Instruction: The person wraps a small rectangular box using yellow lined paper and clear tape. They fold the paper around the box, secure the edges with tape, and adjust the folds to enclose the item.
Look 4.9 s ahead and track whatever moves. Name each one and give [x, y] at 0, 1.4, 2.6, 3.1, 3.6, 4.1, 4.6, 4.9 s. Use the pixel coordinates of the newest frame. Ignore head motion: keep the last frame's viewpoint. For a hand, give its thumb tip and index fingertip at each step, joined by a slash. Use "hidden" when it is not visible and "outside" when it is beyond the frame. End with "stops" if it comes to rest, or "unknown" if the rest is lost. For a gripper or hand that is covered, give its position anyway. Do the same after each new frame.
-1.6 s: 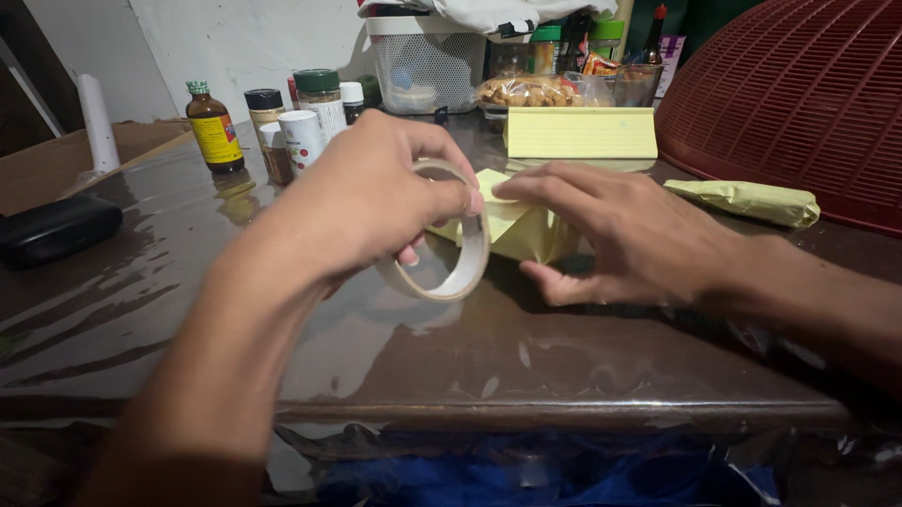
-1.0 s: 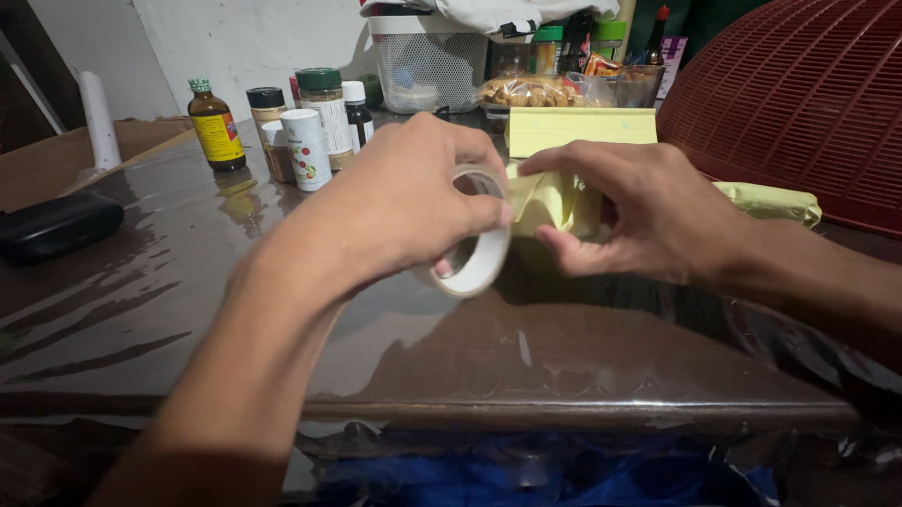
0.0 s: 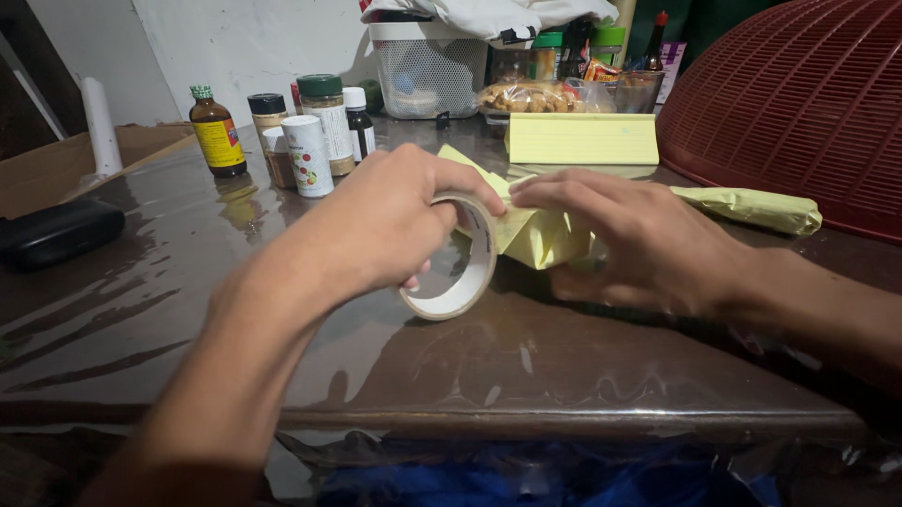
roll of clear tape: [445, 256] [523, 196] [576, 217] [596, 183] [617, 148] [612, 190] [518, 216] [480, 226]
box wrapped in yellow lined paper: [533, 223] [609, 171] [625, 194] [635, 137] [441, 166] [601, 245] [609, 184] [563, 188]
left hand: [443, 216]/[504, 208] [552, 114]/[541, 125] [594, 82]/[559, 114] [614, 147]/[594, 153] [668, 153]/[598, 171] [633, 149]/[618, 196] [549, 172]/[526, 221] [494, 202]/[486, 228]
right hand: [550, 286]/[515, 198] [569, 137]/[589, 77] [632, 155]/[619, 120] [634, 114]/[619, 102] [650, 135]/[635, 162] [631, 181]/[568, 212] [627, 188]/[596, 192] [583, 201]/[558, 201]

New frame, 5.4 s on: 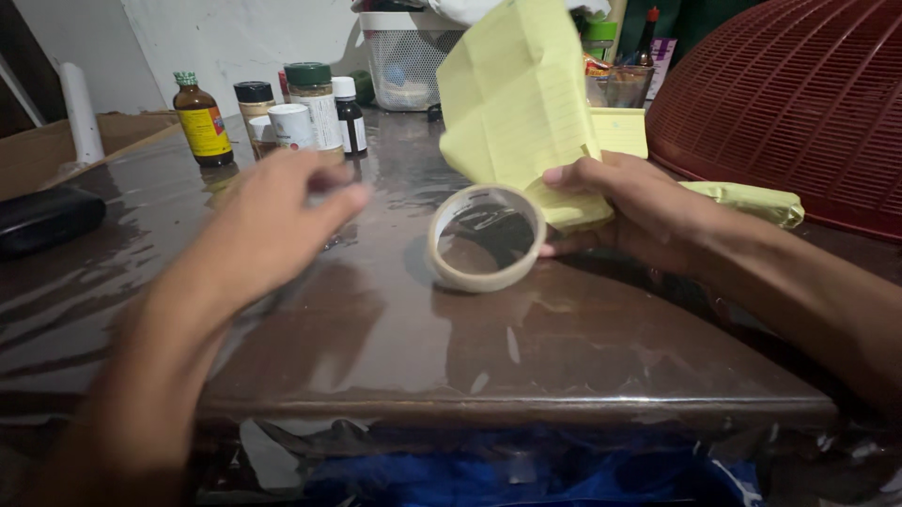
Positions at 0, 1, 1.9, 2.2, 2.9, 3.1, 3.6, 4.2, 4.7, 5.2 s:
roll of clear tape: [486, 239] [486, 239] [486, 239] [486, 239] [486, 239] [486, 239] [513, 257] [508, 281] [433, 276] [421, 283]
box wrapped in yellow lined paper: [543, 148] [539, 162] [545, 146] [547, 143] [543, 153] [544, 150] [540, 153] [530, 151] [553, 141] [572, 132]
metal nail clipper: hidden [511, 191] [517, 182] [520, 183] [451, 161] [419, 228] [381, 231] stops
left hand: [365, 205]/[344, 199] [518, 191]/[488, 195] [517, 189]/[499, 194] [484, 189]/[491, 195] [452, 175]/[437, 181] [432, 195]/[410, 195] [483, 199]/[474, 206] [504, 214]/[498, 218] [430, 230]/[426, 229] [466, 151]/[465, 160]
right hand: [552, 178]/[533, 178] [578, 178]/[533, 172] [582, 172]/[539, 165] [582, 174]/[543, 172] [588, 169]/[553, 170] [572, 183]/[542, 179] [570, 182]/[543, 190] [579, 181]/[559, 190] [582, 163]/[561, 163] [587, 175]/[566, 163]

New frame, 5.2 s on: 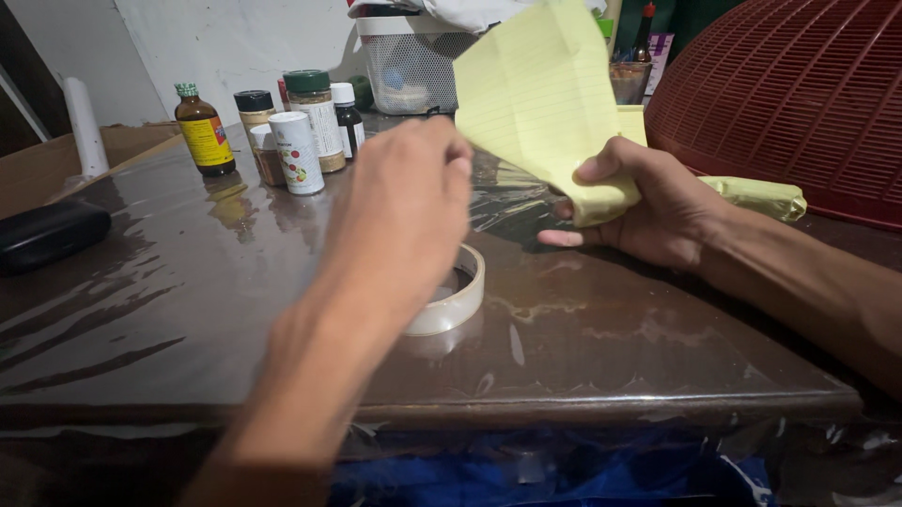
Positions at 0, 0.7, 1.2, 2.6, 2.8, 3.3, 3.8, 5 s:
box wrapped in yellow lined paper: [567, 134] [534, 126] [554, 195] [543, 112] [543, 129] [553, 123] [560, 155] [519, 148]
left hand: [460, 156]/[460, 166] [491, 161]/[481, 162] [459, 174]/[455, 175] outside [441, 38]/[406, 31] [573, 104]/[575, 124] [592, 141]/[568, 159] [555, 104]/[559, 132]
right hand: [582, 177]/[562, 165] [553, 195]/[563, 139] [561, 227]/[592, 175] [598, 135]/[549, 140] [596, 139]/[569, 143] [613, 114]/[583, 109] [593, 143]/[588, 159] [535, 220]/[549, 127]

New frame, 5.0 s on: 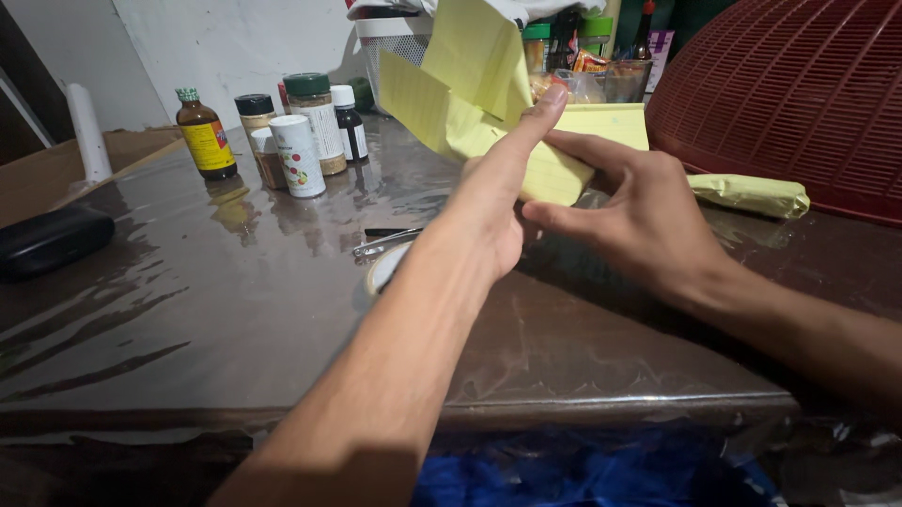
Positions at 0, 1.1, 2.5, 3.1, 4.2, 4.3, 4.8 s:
box wrapped in yellow lined paper: [514, 148] [487, 212] [492, 196] [509, 203] [505, 203] [500, 204] [501, 179]
left hand: [549, 104]/[554, 130] [502, 185]/[517, 156] [424, 194]/[418, 151] [489, 195]/[478, 191] [457, 236]/[430, 144] [451, 239]/[444, 162] [461, 225]/[470, 177]
right hand: [530, 219]/[544, 127] [553, 221]/[530, 189] [557, 224]/[551, 174] [558, 223]/[527, 165] [532, 246]/[541, 176] [531, 249]/[541, 185] [520, 222]/[544, 175]

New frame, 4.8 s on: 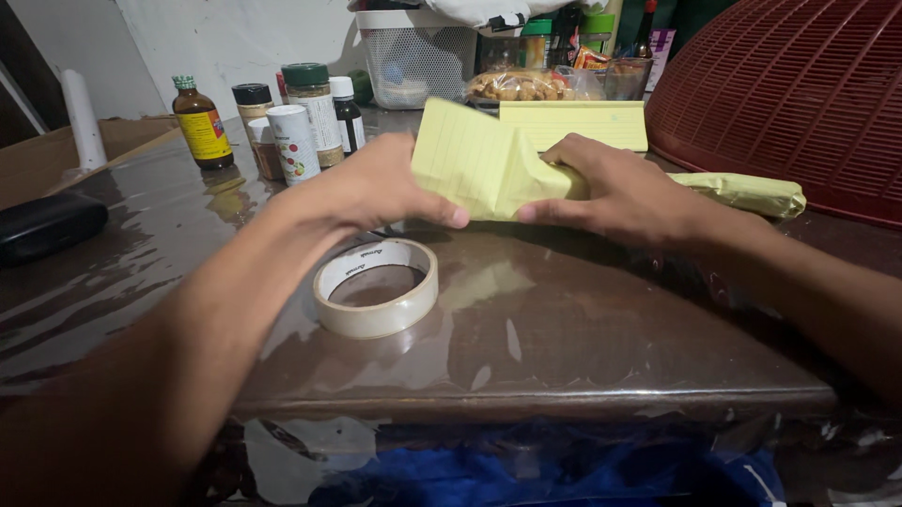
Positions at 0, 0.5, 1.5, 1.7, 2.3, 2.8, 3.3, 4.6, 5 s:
box wrapped in yellow lined paper: [505, 175] [522, 162] [537, 207] [557, 201] [571, 209] [601, 228] [590, 235] [562, 244] [565, 239]
left hand: [464, 220]/[474, 173] [499, 196]/[499, 169] [473, 206]/[446, 148] [500, 227]/[497, 222] [532, 262]/[532, 256] [537, 242]/[525, 244] [503, 227]/[528, 215] [524, 192]/[518, 200] [521, 185]/[504, 181]
right hand: [523, 218]/[547, 171] [532, 207]/[551, 177] [558, 238]/[557, 196] [548, 236]/[544, 181] [558, 237]/[573, 187] [582, 232]/[576, 195] [573, 250]/[586, 211] [564, 180]/[570, 173] [540, 186]/[525, 148]

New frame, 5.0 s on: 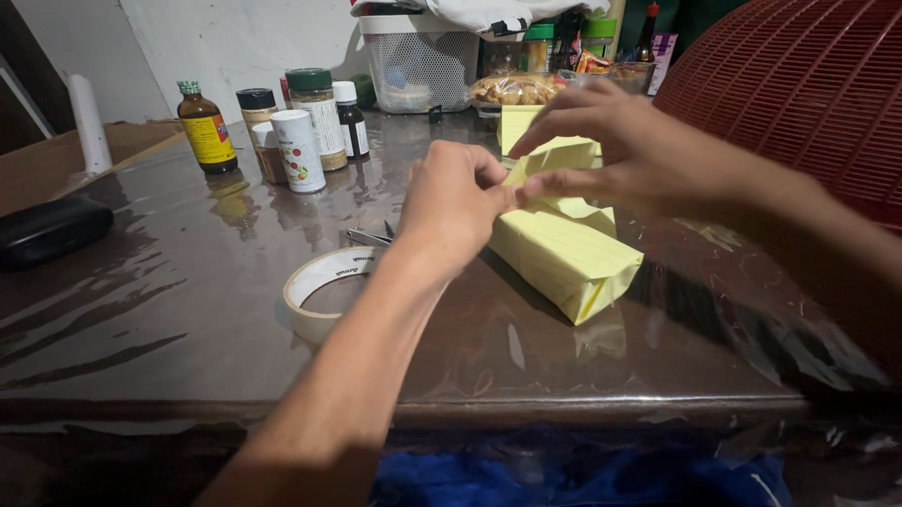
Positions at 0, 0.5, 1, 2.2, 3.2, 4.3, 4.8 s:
roll of clear tape: [338, 293] [338, 293] [338, 293] hidden [368, 295] [456, 126] [468, 128]
box wrapped in yellow lined paper: [564, 246] [576, 262] [583, 268] [580, 271] [535, 224] [508, 215] [508, 215]
left hand: [520, 194]/[503, 190] [500, 200]/[501, 194] [509, 229]/[512, 226] [462, 198]/[469, 181] [433, 286]/[388, 286] [466, 128]/[452, 128] [478, 144]/[469, 130]
right hand: [538, 195]/[523, 157] [543, 212]/[528, 192] [602, 230]/[548, 213] [611, 243]/[556, 232] [499, 269]/[533, 197] [511, 123]/[515, 113] [503, 126]/[510, 121]

